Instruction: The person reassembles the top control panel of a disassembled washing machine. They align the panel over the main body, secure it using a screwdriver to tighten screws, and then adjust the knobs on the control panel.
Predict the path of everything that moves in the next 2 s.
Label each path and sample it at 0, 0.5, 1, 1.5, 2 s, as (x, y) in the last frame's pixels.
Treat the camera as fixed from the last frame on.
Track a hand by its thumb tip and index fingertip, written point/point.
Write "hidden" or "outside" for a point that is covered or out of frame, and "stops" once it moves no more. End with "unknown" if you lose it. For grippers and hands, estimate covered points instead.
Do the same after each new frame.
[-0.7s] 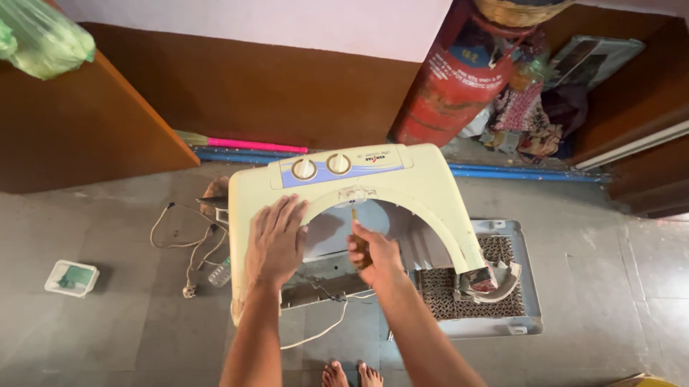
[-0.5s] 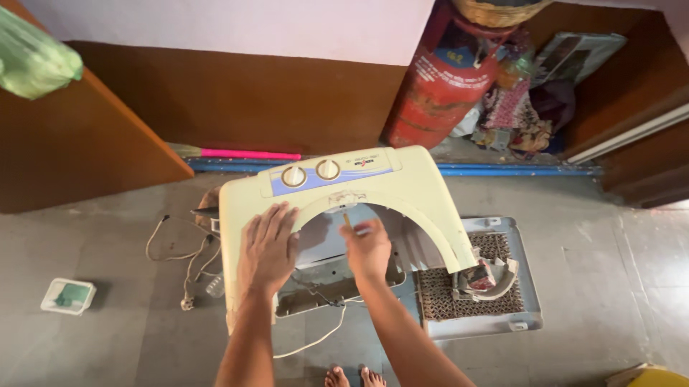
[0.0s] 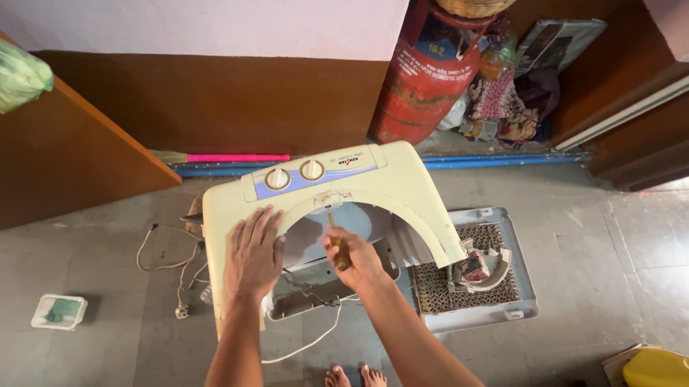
yellow-handled screwdriver: (336, 238) (344, 234) (341, 237) (356, 278) (372, 270)
left hand: (280, 239)/(280, 212) (321, 280)/(322, 265) (324, 244)/(343, 241) (329, 292)/(330, 288) (316, 290)/(309, 286)
right hand: (327, 232)/(333, 231) (337, 230)/(341, 229) (342, 221)/(342, 228) (356, 285)/(359, 271) (373, 281)/(375, 275)

